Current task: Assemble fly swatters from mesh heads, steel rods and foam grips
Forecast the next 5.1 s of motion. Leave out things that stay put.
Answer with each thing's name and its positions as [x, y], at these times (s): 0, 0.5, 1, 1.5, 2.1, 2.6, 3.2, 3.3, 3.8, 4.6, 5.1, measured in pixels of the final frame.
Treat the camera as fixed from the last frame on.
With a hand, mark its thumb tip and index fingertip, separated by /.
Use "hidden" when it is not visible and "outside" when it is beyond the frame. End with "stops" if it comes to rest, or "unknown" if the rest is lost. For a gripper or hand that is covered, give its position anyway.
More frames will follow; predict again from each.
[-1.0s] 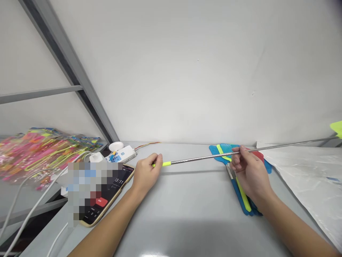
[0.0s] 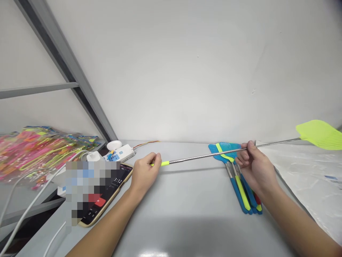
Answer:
neon yellow telescopic fly swatter: [255, 146] [256, 155] [241, 150] [219, 156] [200, 158] [206, 157] [230, 147] [246, 150] [256, 159] [168, 178] [164, 170]
bunch of multicolored fly swatters: [239, 171] [239, 171] [239, 171] [239, 171] [239, 171] [239, 171] [239, 171] [239, 171] [273, 161] [172, 189] [168, 173]
left hand: [158, 155]/[153, 167] [171, 162]/[164, 175] [158, 155]/[154, 166] [167, 160]/[163, 171] [162, 158]/[158, 171] [179, 168]/[176, 177] [229, 161]/[229, 172] [244, 162]/[244, 171] [244, 164]/[241, 161] [193, 214]/[199, 186] [194, 182]/[186, 165]
right hand: [250, 140]/[244, 146] [218, 157]/[210, 161] [259, 138]/[252, 142] [235, 150]/[225, 150] [227, 155]/[222, 155] [233, 146]/[230, 150] [273, 160]/[268, 163] [267, 169]/[265, 170] [260, 170]/[256, 172] [196, 206]/[184, 183] [193, 179]/[187, 166]

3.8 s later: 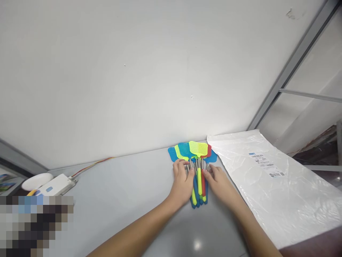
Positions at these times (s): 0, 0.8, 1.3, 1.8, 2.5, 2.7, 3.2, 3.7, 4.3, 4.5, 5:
neon yellow telescopic fly swatter: [199, 161] [109, 213] [110, 199] [109, 183] [116, 183] [116, 183] [116, 183] [108, 187] [108, 184] [104, 185] [100, 195]
bunch of multicolored fly swatters: [197, 168] [99, 233] [109, 205] [114, 184] [121, 185] [121, 185] [121, 185] [115, 188] [116, 185] [112, 186] [111, 189]
left hand: [191, 168]/[190, 165] [144, 239]/[146, 207] [147, 201]/[140, 183] [140, 186]/[134, 174] [150, 232]/[153, 207] [149, 232]/[154, 205] [148, 236]/[153, 206] [127, 203]/[126, 203] [120, 193]/[118, 177] [120, 193]/[118, 176] [117, 190]/[109, 175]
right hand: [204, 169]/[205, 168] [145, 229]/[134, 207] [148, 197]/[141, 183] [141, 182]/[139, 171] [157, 214]/[151, 209] [154, 210]/[149, 207] [159, 203]/[153, 202] [130, 192]/[125, 179] [127, 188]/[124, 183] [116, 194]/[115, 181] [120, 178]/[123, 181]

